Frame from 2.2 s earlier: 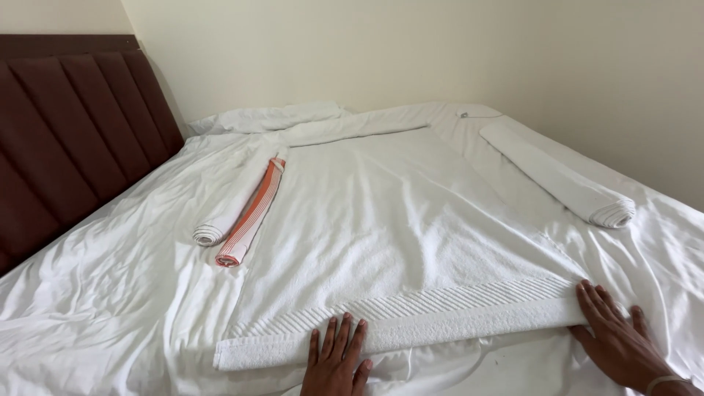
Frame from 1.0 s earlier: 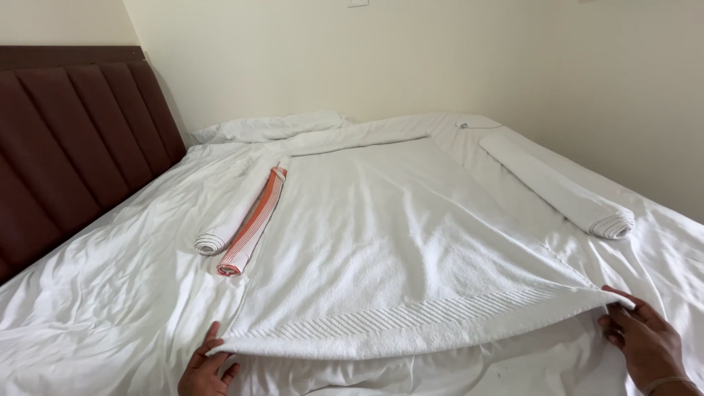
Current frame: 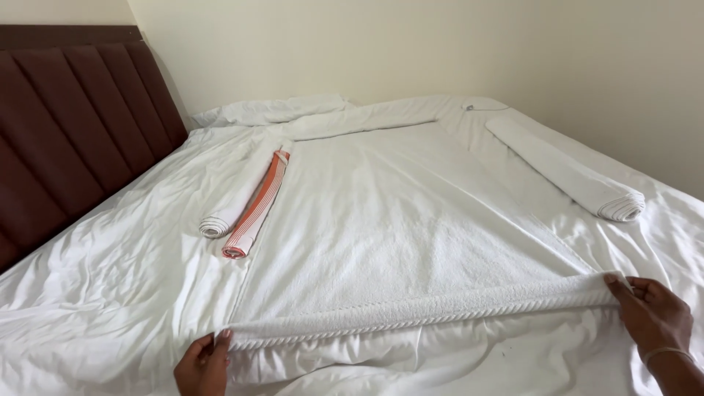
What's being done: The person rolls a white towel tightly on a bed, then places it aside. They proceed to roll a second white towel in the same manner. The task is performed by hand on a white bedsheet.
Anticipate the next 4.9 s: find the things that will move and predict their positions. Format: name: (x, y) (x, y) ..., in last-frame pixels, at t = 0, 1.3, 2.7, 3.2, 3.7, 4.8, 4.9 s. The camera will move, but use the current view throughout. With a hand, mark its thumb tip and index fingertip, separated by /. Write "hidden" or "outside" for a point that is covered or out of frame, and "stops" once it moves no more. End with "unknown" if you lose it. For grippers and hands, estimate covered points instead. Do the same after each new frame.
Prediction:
left hand: (228, 336)/(221, 339) (343, 329)/(322, 301) unknown
right hand: (609, 279)/(620, 288) (578, 274)/(583, 255) (543, 216)/(543, 215) (482, 244)/(475, 231) unknown

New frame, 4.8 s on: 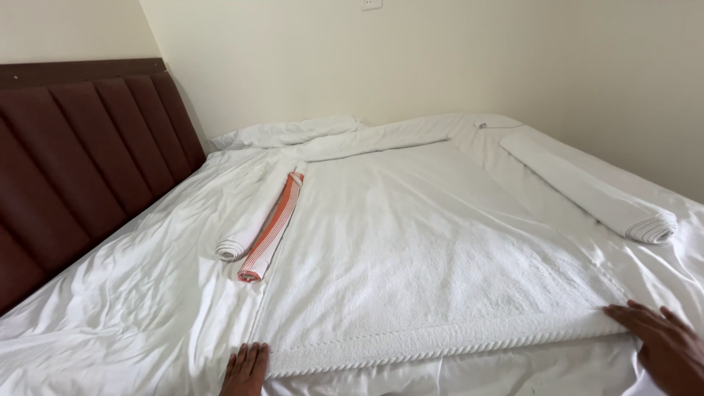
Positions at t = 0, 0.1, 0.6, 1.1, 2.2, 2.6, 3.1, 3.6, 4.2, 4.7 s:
left hand: (268, 371)/(261, 345) (265, 372)/(259, 346) (251, 356)/(251, 349) (250, 365)/(239, 376) (401, 389)/(401, 342) (394, 387)/(400, 343) (392, 385)/(398, 338) (306, 387)/(270, 338) (339, 372)/(332, 322) (313, 374)/(319, 324)
right hand: (635, 337)/(605, 304) (641, 336)/(609, 309) (651, 337)/(635, 327) (656, 320)/(670, 325) (496, 354)/(486, 316) (603, 309)/(601, 293) (512, 362)/(484, 319) (554, 363)/(506, 314) (548, 364)/(503, 310) (546, 360)/(504, 310)

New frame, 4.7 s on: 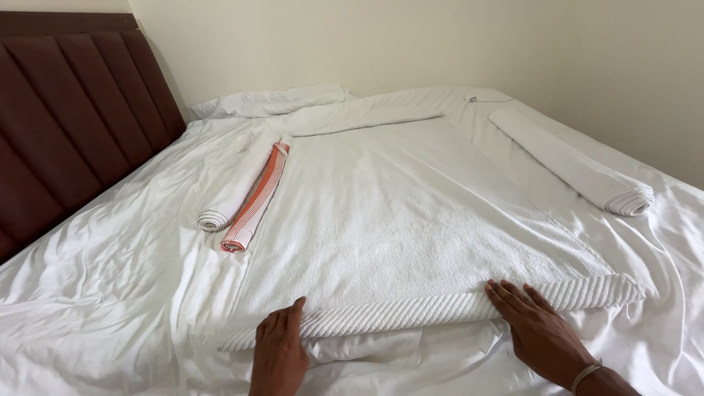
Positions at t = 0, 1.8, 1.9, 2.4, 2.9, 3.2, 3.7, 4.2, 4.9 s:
large white towel: (396, 228) (394, 213) (391, 213) (388, 214) stops
left hand: (295, 343)/(301, 295) (224, 321)/(221, 317) (223, 318)/(218, 319) (232, 310)/(208, 306) (336, 325)/(324, 291) (335, 326)/(325, 288) (336, 324)/(326, 288) (336, 318)/(325, 282) (336, 321)/(323, 288)
right hand: (522, 329)/(485, 283) (646, 282)/(648, 282) (618, 272)/(622, 277) (597, 266)/(621, 267) (409, 323)/(397, 290) (438, 307)/(437, 266) (526, 260)/(527, 246) (517, 245)/(515, 228) (364, 313)/(366, 277)

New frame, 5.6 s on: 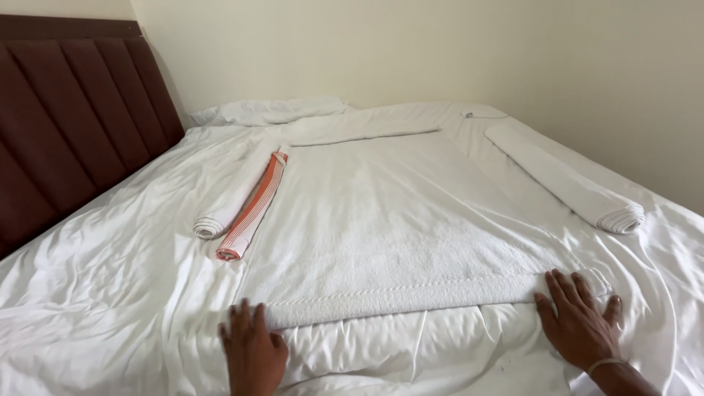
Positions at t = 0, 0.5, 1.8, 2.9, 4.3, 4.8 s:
large white towel: (388, 225) (389, 225) (395, 245) (395, 231) stops
left hand: (273, 334)/(258, 305) (263, 327)/(265, 304) (225, 358)/(241, 333) (213, 339)/(196, 321) unknown
right hand: (540, 299)/(552, 271) (544, 301)/(545, 271) (582, 321)/(563, 293) (600, 298)/(601, 299) unknown

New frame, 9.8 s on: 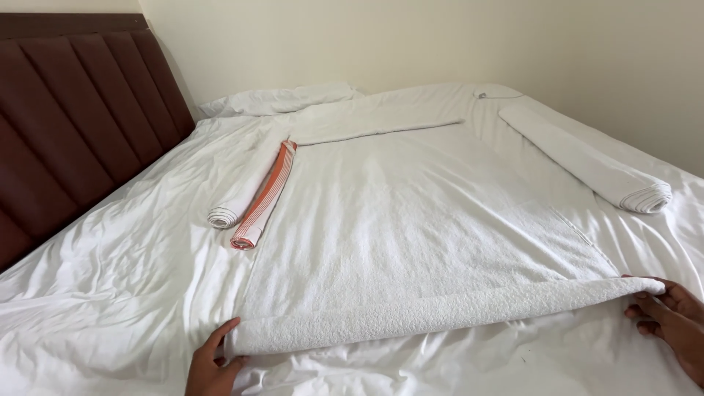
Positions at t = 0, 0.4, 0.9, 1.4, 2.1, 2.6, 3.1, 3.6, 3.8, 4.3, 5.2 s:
large white towel: (407, 233) (400, 227) (401, 223) (398, 234) (397, 221) (403, 224) (405, 222) (403, 219) (405, 225) (405, 228) (396, 236)
left hand: (235, 364)/(238, 321) (229, 328)/(218, 312) (236, 309)/(222, 327) unknown
right hand: (633, 295)/(631, 288) (639, 282)/(639, 281) (607, 268)/(629, 280) (593, 268)/(602, 261) (550, 285)/(549, 258) (549, 299)/(547, 264) (548, 300)/(548, 265) (558, 304)/(545, 258) (566, 305)/(546, 264) (597, 287)/(563, 253) (555, 319)/(557, 258)

